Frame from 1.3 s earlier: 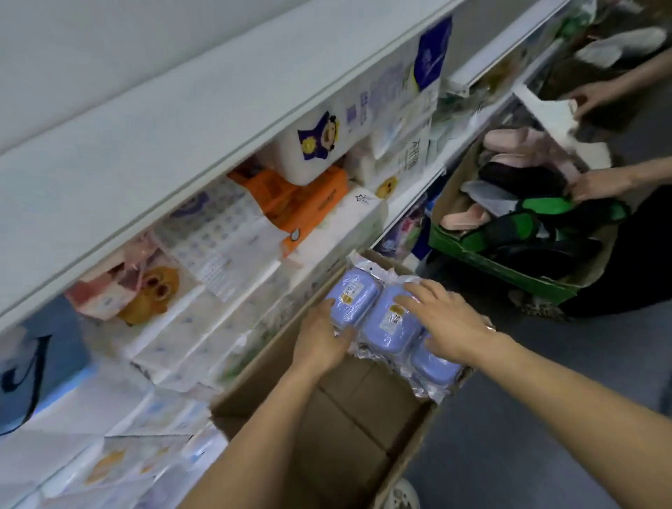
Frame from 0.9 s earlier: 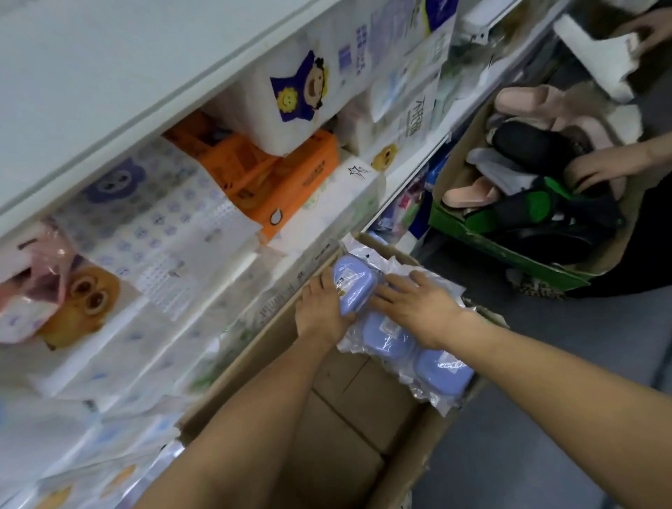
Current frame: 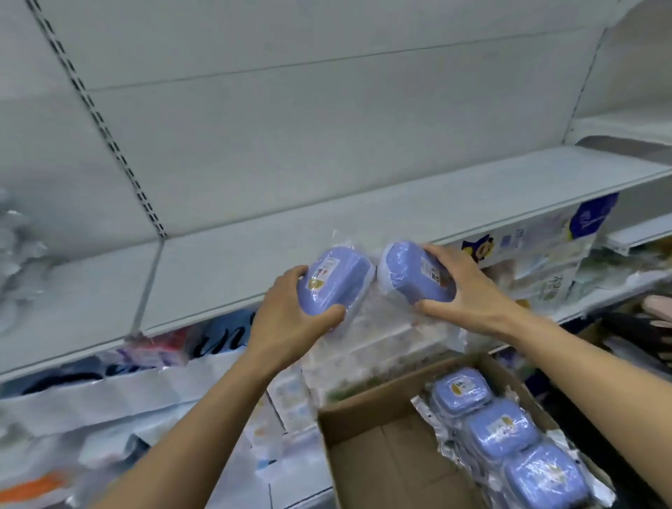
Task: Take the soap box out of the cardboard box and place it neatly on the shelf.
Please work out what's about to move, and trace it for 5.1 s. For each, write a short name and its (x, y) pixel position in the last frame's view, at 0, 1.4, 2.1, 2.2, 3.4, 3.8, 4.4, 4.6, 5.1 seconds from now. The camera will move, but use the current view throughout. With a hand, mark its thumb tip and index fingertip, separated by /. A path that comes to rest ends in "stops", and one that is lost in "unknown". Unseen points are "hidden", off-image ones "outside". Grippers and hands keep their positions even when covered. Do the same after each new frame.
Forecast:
wrapped purple soap box: (335, 280) (98, 246) (91, 254) stops
wrapped purple soap box: (417, 273) (159, 229) (169, 236) stops
wrapped purple soap box: (500, 428) hidden hidden hidden (510, 417) (486, 394) (392, 305) (286, 280) (16, 239)
wrapped purple soap box: (546, 477) hidden hidden hidden (533, 475) (533, 446) (459, 317) (378, 280) (141, 214)
left hand: (342, 313)/(324, 280) (97, 255)/(82, 241) (137, 247)/(127, 226) (174, 256)/(161, 231) (508, 456)/(488, 397) (486, 435)/(460, 378) (400, 340)/(364, 286) (312, 306)/(273, 260) (78, 258)/(36, 245)
right hand: (415, 304)/(418, 248) (160, 241)/(161, 210) (186, 239)/(181, 205) (212, 250)/(215, 219) outside/(542, 470) (550, 484)/(526, 418) (447, 346)/(462, 283) (383, 308)/(393, 247) (188, 243)/(187, 204)

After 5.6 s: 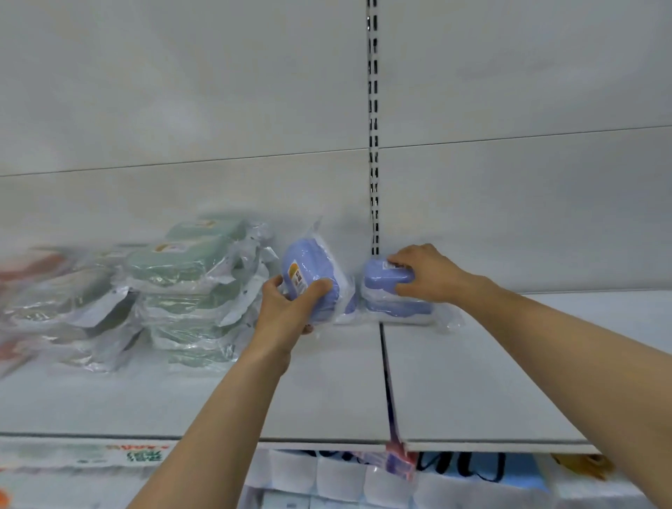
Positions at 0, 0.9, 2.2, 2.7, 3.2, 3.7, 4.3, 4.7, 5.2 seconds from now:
wrapped purple soap box: (311, 277) (330, 262) (322, 280) stops
wrapped purple soap box: outside outside outside outside outside outside outside (413, 379) (308, 371)
wrapped purple soap box: outside outside outside outside outside outside outside (564, 401) (418, 360)
left hand: (331, 282)/(287, 273) (324, 280)/(330, 231) outside outside outside outside outside (449, 413)/(371, 359) (306, 349)/(290, 348)
right hand: (396, 289)/(401, 285) (388, 281)/(388, 240) outside outside outside outside outside (558, 439)/(550, 339) (406, 376)/(405, 317)

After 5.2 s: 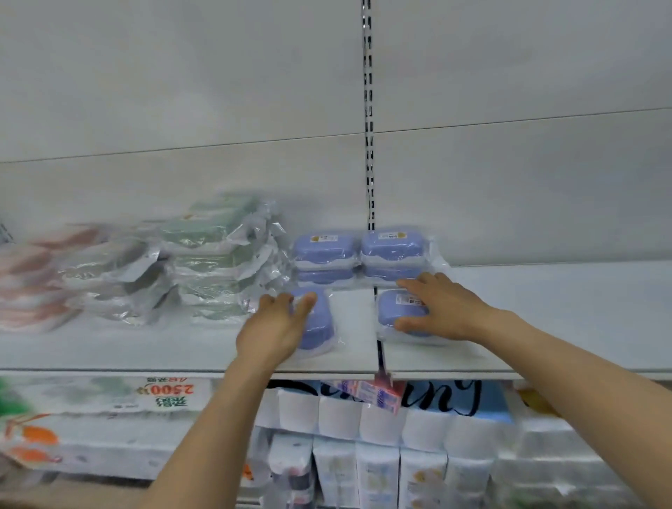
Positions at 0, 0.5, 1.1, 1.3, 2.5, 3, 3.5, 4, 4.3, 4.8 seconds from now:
wrapped purple soap box: (312, 318) (327, 307) (330, 288) (322, 300) stops
wrapped purple soap box: (404, 311) (403, 294) (390, 290) (401, 298) stops
wrapped purple soap box: hidden hidden hidden hidden outside outside outside outside (467, 335) (300, 244)
wrapped purple soap box: hidden hidden hidden hidden outside outside outside outside (534, 320) (393, 270)
left hand: (310, 300)/(296, 302) (325, 322)/(331, 289) (346, 294)/(330, 278) (388, 305)/(370, 274) outside outside outside (585, 442)/(507, 361) (414, 326)/(363, 284) (317, 259)/(285, 232)
right hand: (393, 321)/(395, 277) (404, 318)/(400, 273) (392, 306)/(393, 272) (420, 314)/(423, 278) outside outside outside outside (529, 284)/(535, 295) (417, 241)/(443, 255)

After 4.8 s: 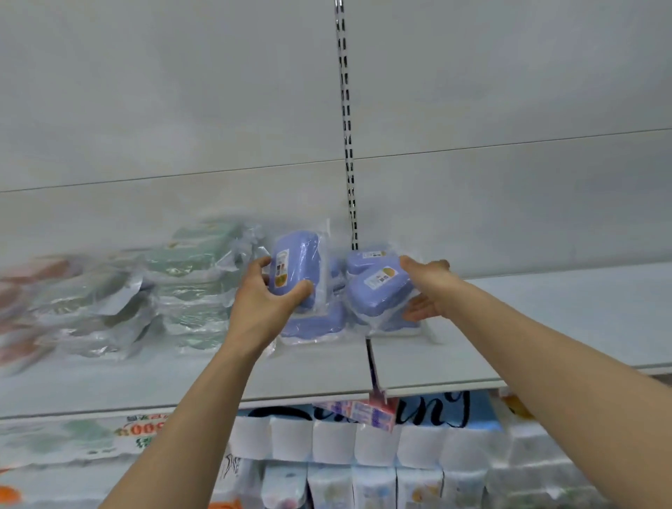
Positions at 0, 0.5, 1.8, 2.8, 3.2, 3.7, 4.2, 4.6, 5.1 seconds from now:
wrapped purple soap box: (297, 270) (310, 255) (317, 295) hidden hidden hidden hidden hidden (309, 296)
wrapped purple soap box: outside outside outside outside outside outside outside outside (521, 342)
left hand: (308, 282)/(275, 256) (315, 253)/(279, 256) (313, 353)/(318, 286) outside outside outside outside outside (619, 402)/(557, 331)
right hand: (401, 260)/(426, 272) (300, 286)/(325, 230) (389, 331)/(376, 276) outside outside outside outside outside outside/(665, 351)

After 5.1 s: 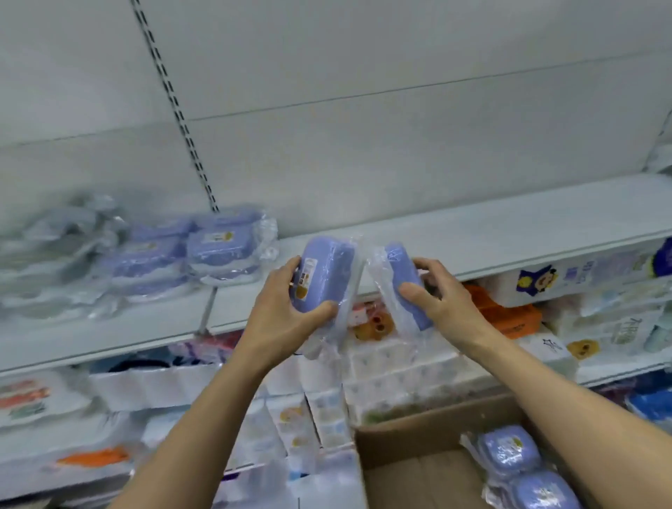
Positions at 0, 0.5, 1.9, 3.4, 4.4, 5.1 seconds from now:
wrapped purple soap box: (323, 275) (133, 176) hidden hidden (153, 210) (153, 210)
wrapped purple soap box: (400, 289) (232, 175) (224, 203) stops
wrapped purple soap box: (508, 449) (508, 449) (508, 449) (476, 420) (269, 243) (136, 231)
wrapped purple soap box: (543, 493) (543, 493) (543, 493) (542, 464) (363, 249) (234, 181)
left hand: (336, 305)/(311, 258) (143, 207)/(125, 163) (407, 318)/(411, 283) (485, 450)/(461, 402) (274, 276)/(250, 219) (132, 236)/(146, 200)
right hand: (394, 287)/(404, 265) (228, 194)/(247, 163) (432, 302)/(434, 278) (540, 489)/(543, 437) (352, 250)/(369, 224) (207, 166)/(250, 175)

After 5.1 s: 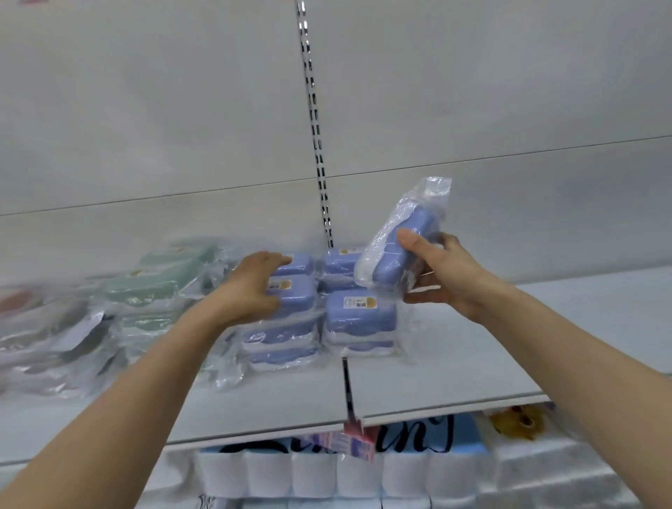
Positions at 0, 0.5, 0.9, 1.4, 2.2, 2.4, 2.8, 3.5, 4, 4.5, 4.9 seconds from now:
wrapped purple soap box: (286, 294) (289, 300) (279, 294) (285, 295) hidden hidden hidden hidden (268, 291) stops
wrapped purple soap box: (401, 247) (342, 256) (348, 275) (348, 286) hidden hidden hidden hidden (380, 292) (380, 292) hidden
wrapped purple soap box: hidden hidden hidden hidden outside outside outside outside outside (554, 375) (403, 281)
wrapped purple soap box: hidden hidden hidden hidden outside outside outside outside outside (659, 364) (497, 282)
left hand: (280, 300)/(292, 259) (339, 242)/(326, 237) (294, 301)/(282, 273) (288, 309)/(281, 281) outside outside outside outside outside/(604, 467) (573, 384)/(510, 346) (414, 277)/(387, 284)
right hand: (396, 233)/(414, 239) (359, 300)/(381, 201) (360, 306)/(354, 248) (353, 324)/(351, 262) outside outside outside outside outside outside/(627, 324) (513, 266)/(490, 270)

